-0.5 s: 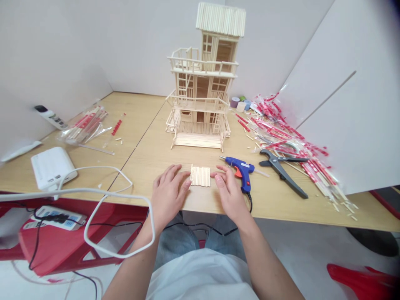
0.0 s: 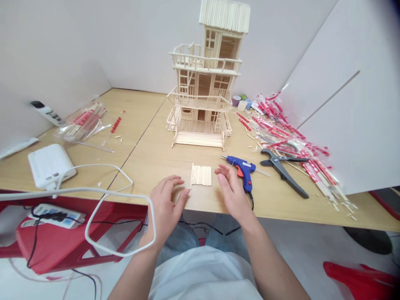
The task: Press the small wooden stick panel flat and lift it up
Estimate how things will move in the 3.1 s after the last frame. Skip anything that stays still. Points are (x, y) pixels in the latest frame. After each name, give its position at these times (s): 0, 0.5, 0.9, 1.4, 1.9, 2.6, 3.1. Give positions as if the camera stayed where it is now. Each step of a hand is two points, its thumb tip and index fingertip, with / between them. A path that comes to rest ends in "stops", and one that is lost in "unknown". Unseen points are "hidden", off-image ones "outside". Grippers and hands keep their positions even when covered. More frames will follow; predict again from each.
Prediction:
small wooden stick panel: (201, 175) (201, 175) (200, 179) (202, 187) (201, 201) (203, 221) (203, 225)
left hand: (186, 190)/(184, 184) (188, 196)/(186, 190) (175, 217)/(178, 213) (174, 226)/(179, 226) (180, 213)/(192, 216) (178, 208)/(208, 213) (169, 213)/(208, 217)
right hand: (221, 176)/(219, 167) (204, 158)/(201, 155) (200, 159)/(197, 158) (193, 163)/(190, 162) (191, 174)/(187, 172) (189, 189)/(186, 187) (209, 187)/(200, 178)

